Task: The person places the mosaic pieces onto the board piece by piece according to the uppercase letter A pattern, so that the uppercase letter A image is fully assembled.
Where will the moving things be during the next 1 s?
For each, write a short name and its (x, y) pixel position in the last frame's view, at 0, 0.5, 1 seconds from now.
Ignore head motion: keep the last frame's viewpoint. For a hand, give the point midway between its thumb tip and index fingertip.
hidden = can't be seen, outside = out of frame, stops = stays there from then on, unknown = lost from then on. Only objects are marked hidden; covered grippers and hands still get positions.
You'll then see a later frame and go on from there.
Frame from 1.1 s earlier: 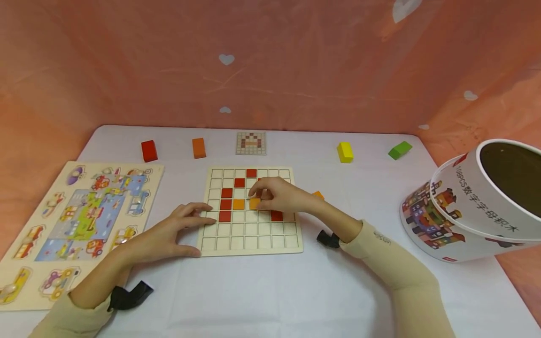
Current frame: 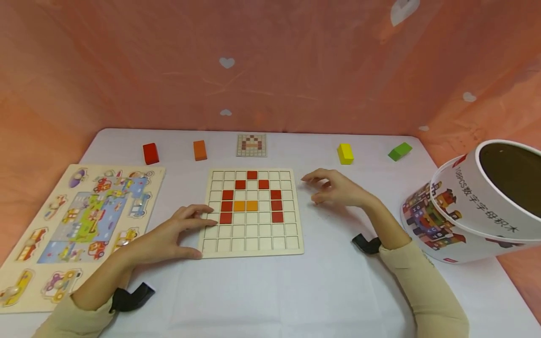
orange square mosaic tile: (319, 199) (319, 199) (283, 199)
right hand: (301, 192) (312, 201) (282, 197)

